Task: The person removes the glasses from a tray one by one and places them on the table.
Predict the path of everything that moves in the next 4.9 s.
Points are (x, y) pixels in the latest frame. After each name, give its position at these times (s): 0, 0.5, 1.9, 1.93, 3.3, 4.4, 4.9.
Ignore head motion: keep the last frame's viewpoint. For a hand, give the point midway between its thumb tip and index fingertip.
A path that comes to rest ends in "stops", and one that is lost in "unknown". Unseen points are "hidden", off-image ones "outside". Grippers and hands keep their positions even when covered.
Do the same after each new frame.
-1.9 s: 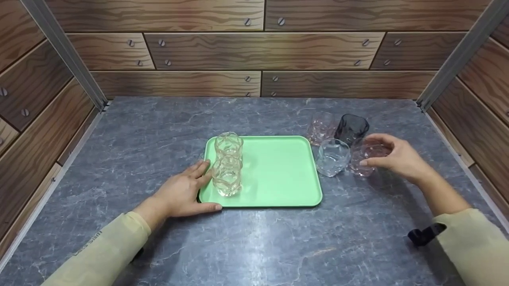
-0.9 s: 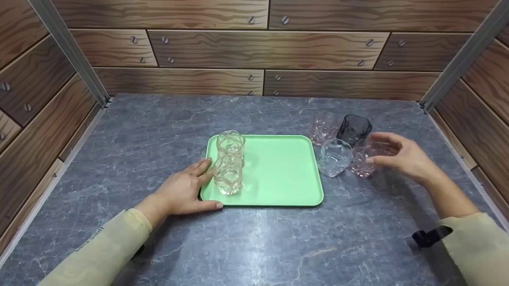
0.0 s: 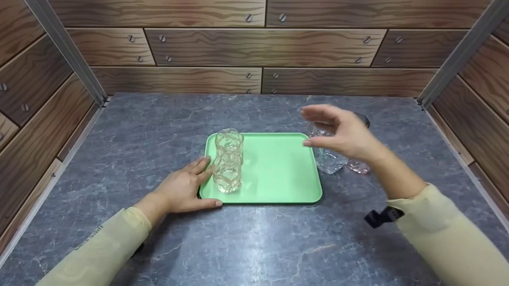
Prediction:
pale pink faceted glass: (227, 173) (227, 173) (227, 172) (227, 172) (286, 161) (343, 177) (343, 180)
right hand: (309, 133) (256, 161) (233, 168) (233, 168) (290, 157) (345, 173) (347, 177)

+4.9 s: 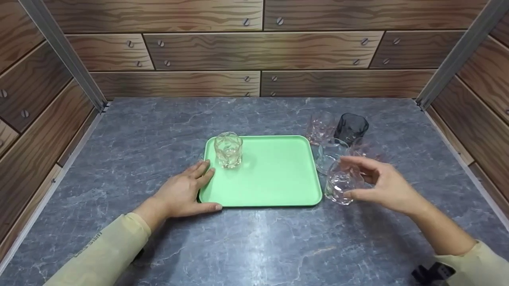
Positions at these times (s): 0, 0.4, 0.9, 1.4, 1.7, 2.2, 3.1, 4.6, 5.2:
right hand: (347, 180) (346, 181) (344, 182) (344, 183) (344, 183) (347, 176) (259, 141) (235, 147) (240, 150)

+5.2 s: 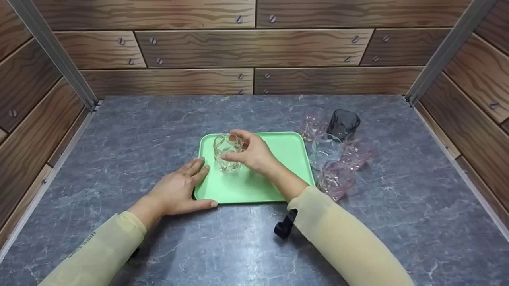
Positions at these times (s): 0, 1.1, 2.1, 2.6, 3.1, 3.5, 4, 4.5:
pale pink faceted glass: (229, 153) (263, 140) (338, 135) (361, 145) (375, 155) (375, 167) (373, 176) (369, 179)
right hand: (234, 147) (271, 134) (345, 129) (365, 142) (378, 151) (380, 163) (376, 173) (372, 175)

